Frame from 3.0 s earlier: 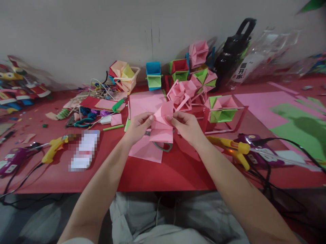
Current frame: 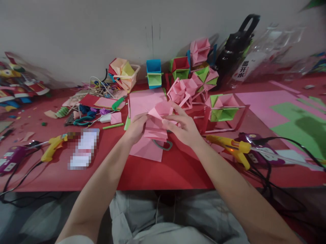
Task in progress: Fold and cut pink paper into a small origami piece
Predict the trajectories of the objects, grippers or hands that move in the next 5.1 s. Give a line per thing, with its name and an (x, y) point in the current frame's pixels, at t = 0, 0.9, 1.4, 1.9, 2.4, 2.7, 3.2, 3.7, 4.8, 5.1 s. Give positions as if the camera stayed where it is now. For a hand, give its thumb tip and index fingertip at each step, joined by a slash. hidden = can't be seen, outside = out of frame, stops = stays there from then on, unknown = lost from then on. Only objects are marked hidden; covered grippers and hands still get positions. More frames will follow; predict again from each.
folded pink origami piece: (158, 121) (159, 123) (168, 111) (168, 110) (170, 111) (168, 110) (163, 110) (163, 110) (164, 116) (162, 115)
left hand: (153, 117)/(152, 121) (155, 121)/(159, 114) (159, 121)/(160, 114) (164, 119)/(164, 124) (161, 118)/(162, 121) (162, 118)/(160, 122) (158, 116)/(160, 127) (158, 115)/(160, 128) (162, 125)/(164, 125) (158, 121)/(160, 123)
right hand: (163, 121)/(162, 124) (161, 123)/(171, 127) (168, 113)/(169, 115) (163, 117)/(166, 120) (163, 117)/(165, 121) (163, 118)/(165, 125) (163, 117)/(165, 127) (163, 116)/(165, 126) (165, 121)/(169, 128) (162, 119)/(170, 130)

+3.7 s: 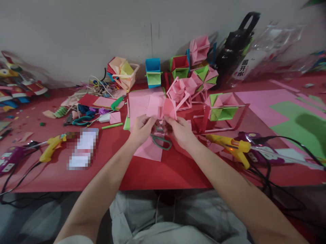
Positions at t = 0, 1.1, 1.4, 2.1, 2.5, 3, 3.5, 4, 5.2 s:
folded pink origami piece: (162, 109) (163, 115) (162, 115) (161, 119) (160, 121) (164, 117) (165, 117) (166, 122) (164, 113)
left hand: (158, 115)/(159, 127) (161, 124)/(163, 125) (157, 120)/(159, 123) (157, 128)/(155, 127) (155, 126)/(152, 126) (159, 122)/(157, 124) (157, 121)/(159, 123) (156, 125)/(160, 129) (154, 119)/(159, 122)
right hand: (163, 115)/(164, 126) (165, 121)/(168, 128) (161, 118)/(169, 129) (168, 137)/(162, 114) (165, 127)/(169, 123) (169, 117)/(173, 119) (168, 118)/(171, 114) (172, 120)/(168, 113) (171, 109)/(172, 112)

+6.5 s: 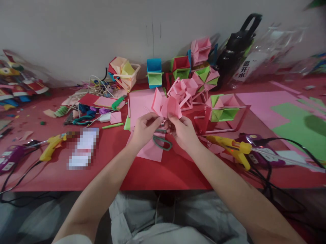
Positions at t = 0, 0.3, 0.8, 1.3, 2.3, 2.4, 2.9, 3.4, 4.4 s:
folded pink origami piece: (166, 106) (165, 106) (159, 106) (160, 113) stops
left hand: (163, 117)/(160, 123) (162, 116)/(162, 122) (151, 114)/(152, 119) (159, 122)/(158, 127) (161, 122)/(160, 127) (162, 122)/(160, 129) (158, 121)/(159, 125) (157, 121)/(159, 126) (161, 121)/(160, 124)
right hand: (167, 113)/(168, 123) (164, 114)/(165, 124) (164, 117)/(170, 104) (165, 121)/(162, 120) (164, 120)/(160, 121) (164, 120)/(161, 121) (163, 123)/(158, 122) (165, 122)/(157, 119) (165, 121)/(160, 121)

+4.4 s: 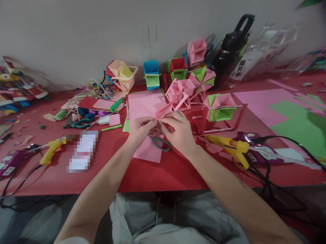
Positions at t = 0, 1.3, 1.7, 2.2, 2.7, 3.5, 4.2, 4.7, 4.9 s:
folded pink origami piece: (159, 113) (160, 115) (160, 114) (158, 114) (163, 127) (157, 119) (153, 115) (156, 116) (158, 117)
left hand: (159, 122)/(158, 125) (151, 114)/(152, 120) (152, 115)/(152, 120) (150, 114)/(150, 120) (159, 121)/(156, 126) (150, 117)/(148, 123) (146, 115)/(143, 120) (150, 117)/(147, 123) (147, 114)/(147, 121)
right hand: (162, 122)/(158, 123) (169, 111)/(169, 110) (164, 115)/(168, 123) (165, 114)/(168, 121) (162, 125)/(161, 122) unknown

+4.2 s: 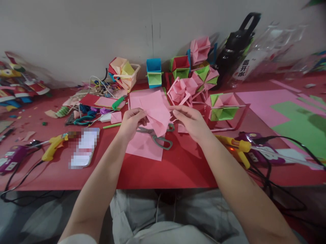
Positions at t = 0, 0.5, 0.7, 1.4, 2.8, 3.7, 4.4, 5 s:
folded pink origami piece: (156, 113) (159, 114) (160, 115) (165, 115) (155, 125) (162, 125) stops
left hand: (149, 113)/(145, 118) (152, 115)/(149, 121) (150, 112)/(149, 120) (155, 120)/(157, 120) (158, 113)/(157, 119) (161, 130)/(160, 126) (161, 129)/(165, 129) (161, 129)/(164, 129)
right hand: (172, 111)/(169, 110) (169, 115)/(173, 123) (170, 114)/(175, 121) (174, 113)/(174, 116) (163, 121)/(158, 115) (165, 118)/(171, 120) (161, 122)/(167, 124) (162, 121)/(168, 124)

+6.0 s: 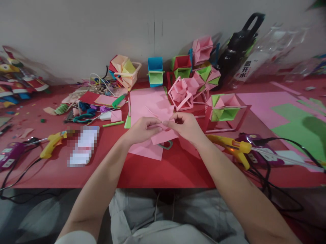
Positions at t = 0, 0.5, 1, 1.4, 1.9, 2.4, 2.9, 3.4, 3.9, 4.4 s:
left hand: (163, 129)/(165, 130) (160, 126)/(163, 131) (158, 126)/(162, 130) (157, 126)/(159, 130) (156, 122)/(153, 129) (159, 122)/(160, 127) (156, 123)/(153, 129) (156, 123)/(149, 129) (155, 126)/(146, 130) (156, 126)/(149, 132)
right hand: (162, 122)/(169, 125) (162, 124)/(169, 126) (165, 129)/(172, 129) (169, 120)/(170, 124) (161, 131)/(163, 127) (161, 125)/(165, 126) (162, 126)/(162, 125) (162, 128)/(161, 128) (162, 128)/(162, 129) (159, 129)/(161, 129)

